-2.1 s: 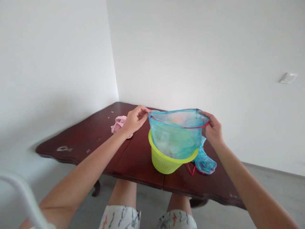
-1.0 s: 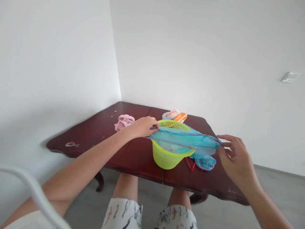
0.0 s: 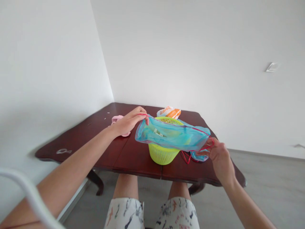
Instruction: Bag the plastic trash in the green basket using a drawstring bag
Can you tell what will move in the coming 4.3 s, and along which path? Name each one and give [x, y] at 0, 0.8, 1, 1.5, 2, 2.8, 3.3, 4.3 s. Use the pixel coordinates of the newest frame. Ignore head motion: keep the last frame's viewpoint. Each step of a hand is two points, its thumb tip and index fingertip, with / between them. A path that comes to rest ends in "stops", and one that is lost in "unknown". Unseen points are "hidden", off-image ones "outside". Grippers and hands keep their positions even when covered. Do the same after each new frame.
blue drawstring bag: [172, 135] [169, 126] [169, 128] [163, 129] [163, 144] [172, 136] [174, 139] [175, 136]
left hand: [146, 114]/[147, 125] [136, 98]/[141, 95] [143, 94]/[144, 84] [173, 71]/[173, 65] unknown
right hand: [217, 141]/[203, 146] [219, 122]/[222, 132] [222, 115]/[224, 129] [184, 97]/[185, 110] [175, 84]/[184, 98] [191, 99]/[190, 114] [194, 114]/[182, 110] [192, 117]/[194, 128]

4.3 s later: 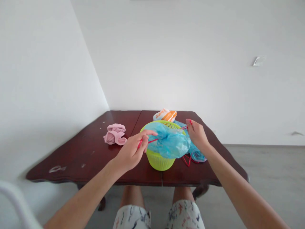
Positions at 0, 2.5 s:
blue drawstring bag: [168, 141] [143, 118]
right hand: [185, 118]/[189, 130] [196, 158]/[196, 150]

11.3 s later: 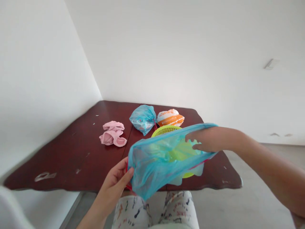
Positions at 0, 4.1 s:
blue drawstring bag: [164, 160] [170, 151]
left hand: [136, 168]/[137, 166] [176, 152]/[169, 151]

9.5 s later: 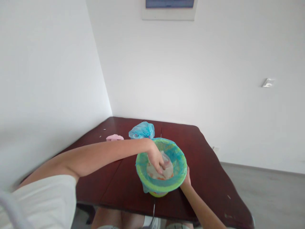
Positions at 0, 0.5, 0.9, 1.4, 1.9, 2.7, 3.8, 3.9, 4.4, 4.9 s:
white and orange plastic bag: [159, 164] [156, 158] stops

